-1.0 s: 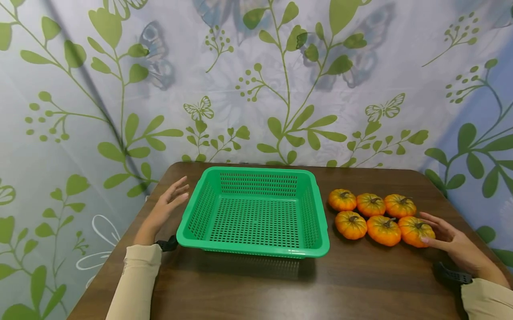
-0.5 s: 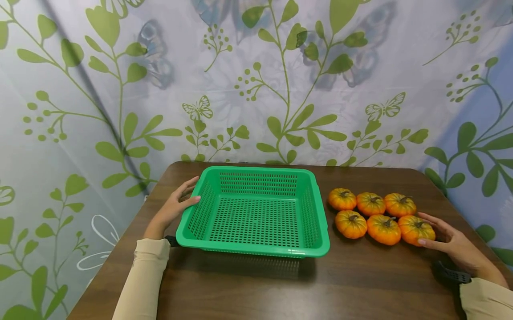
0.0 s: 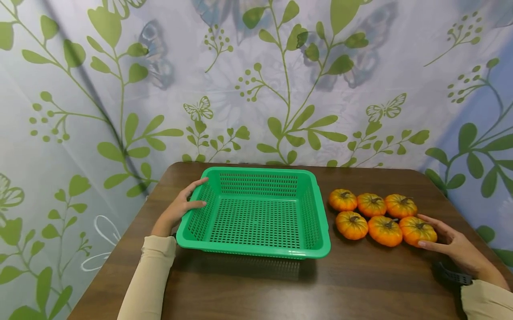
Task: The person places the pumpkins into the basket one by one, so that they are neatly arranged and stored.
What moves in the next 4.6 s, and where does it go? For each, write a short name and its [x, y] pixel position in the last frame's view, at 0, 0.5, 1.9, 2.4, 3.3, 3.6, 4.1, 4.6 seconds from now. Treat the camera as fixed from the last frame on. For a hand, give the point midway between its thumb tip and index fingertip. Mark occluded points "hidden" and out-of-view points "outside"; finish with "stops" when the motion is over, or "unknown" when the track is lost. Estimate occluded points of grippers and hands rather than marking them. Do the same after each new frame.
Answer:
small orange pumpkin: [418, 231] [421, 230] [407, 210] [392, 205] [362, 194] [351, 194] [338, 193] [325, 190]
right hand: [422, 224] [425, 224] [412, 205] [399, 202] [367, 192] [358, 191] [343, 191] [330, 188]

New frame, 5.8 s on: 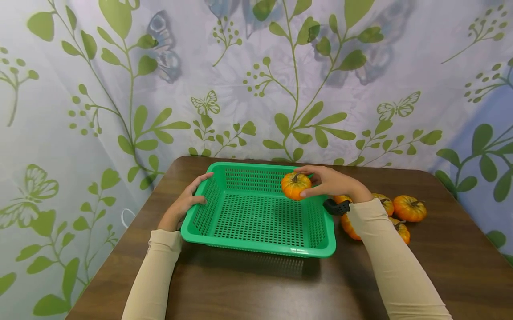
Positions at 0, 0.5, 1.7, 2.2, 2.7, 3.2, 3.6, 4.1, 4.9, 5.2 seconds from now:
small orange pumpkin: [297, 186] [283, 186] [260, 186] [250, 185] [238, 186] [235, 194] stops
right hand: [302, 183] [288, 183] [264, 183] [253, 182] [242, 184] [239, 191] [241, 194] [239, 194] [239, 177] [241, 169]

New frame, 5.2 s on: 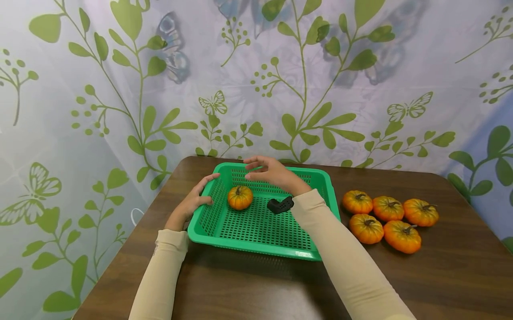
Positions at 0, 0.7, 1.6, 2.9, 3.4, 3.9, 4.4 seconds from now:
right hand: [248, 170] [265, 159] [312, 169] [373, 191] [395, 203] [411, 212] [414, 223]

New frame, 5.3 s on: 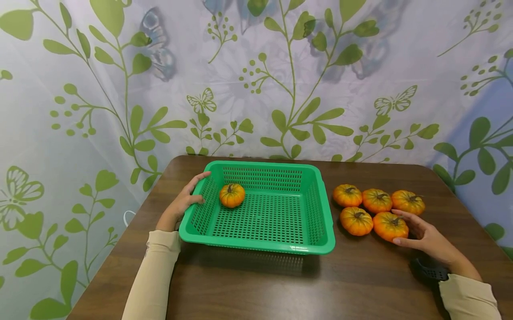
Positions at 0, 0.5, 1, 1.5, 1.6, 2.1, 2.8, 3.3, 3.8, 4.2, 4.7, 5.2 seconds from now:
small orange pumpkin: [390, 227] [391, 226] [392, 226] [393, 220] [392, 219] [386, 214] [368, 208] [351, 207] [334, 206] [322, 206] [309, 205] [300, 199]
right hand: [398, 224] [398, 224] [399, 223] [401, 216] [400, 215] [394, 211] [374, 206] [359, 205] [340, 204] [329, 203] [315, 203] [304, 198]

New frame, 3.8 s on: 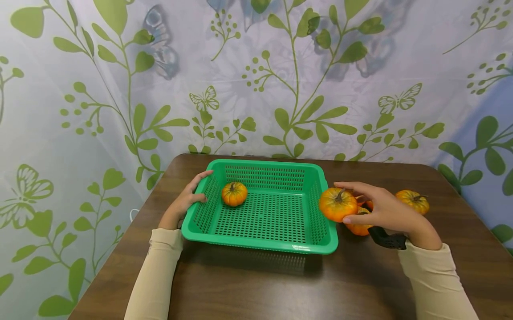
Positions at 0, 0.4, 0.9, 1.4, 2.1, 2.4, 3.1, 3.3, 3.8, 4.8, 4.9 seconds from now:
small orange pumpkin: [338, 204] [326, 204] [313, 204] [303, 197] [287, 193] [280, 189] [270, 183] [267, 182] [263, 186] [261, 193] [261, 193]
right hand: [343, 203] [332, 202] [318, 201] [307, 196] [291, 191] [285, 187] [275, 181] [272, 180] [268, 184] [266, 191] [265, 192]

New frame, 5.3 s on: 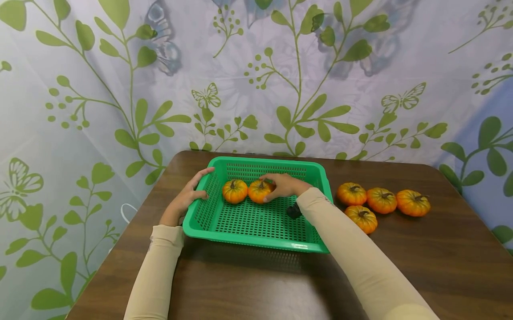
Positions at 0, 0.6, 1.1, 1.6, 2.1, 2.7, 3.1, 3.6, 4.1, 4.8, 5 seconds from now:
right hand: [264, 189] [268, 186] [271, 178] [273, 175] [284, 175] [304, 174] [317, 176] [330, 181] [341, 188] [359, 203] [363, 205]

